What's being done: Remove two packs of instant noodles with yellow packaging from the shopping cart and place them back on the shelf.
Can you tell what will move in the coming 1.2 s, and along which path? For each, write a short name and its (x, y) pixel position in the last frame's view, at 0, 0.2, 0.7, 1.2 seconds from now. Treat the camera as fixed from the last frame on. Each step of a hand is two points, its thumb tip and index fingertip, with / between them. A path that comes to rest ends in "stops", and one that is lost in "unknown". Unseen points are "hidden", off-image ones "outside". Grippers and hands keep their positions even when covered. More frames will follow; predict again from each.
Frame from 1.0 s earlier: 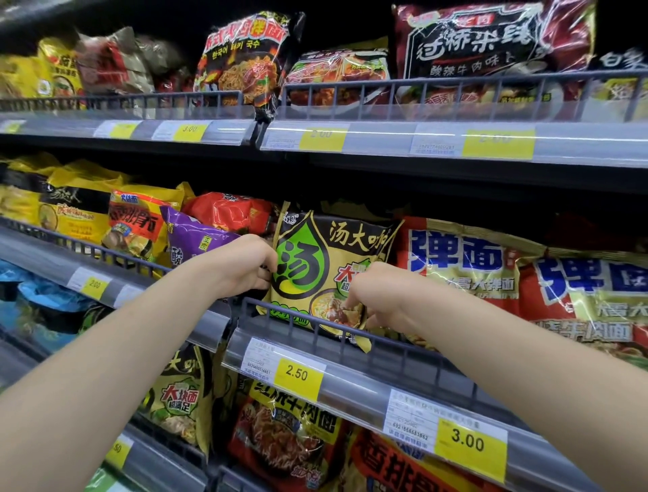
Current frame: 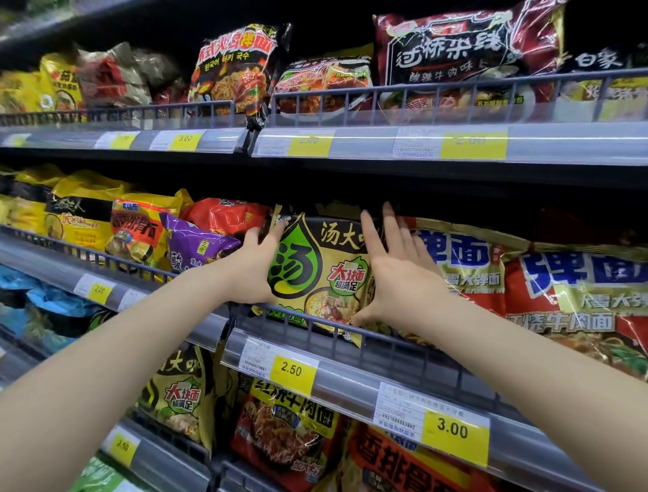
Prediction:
left hand: (277, 299)/(283, 214) (279, 302)/(283, 216) (285, 298)/(283, 217) (330, 271)/(325, 249)
right hand: (343, 322)/(361, 204) (344, 321)/(359, 205) (348, 313)/(365, 206) (395, 287)/(404, 264)

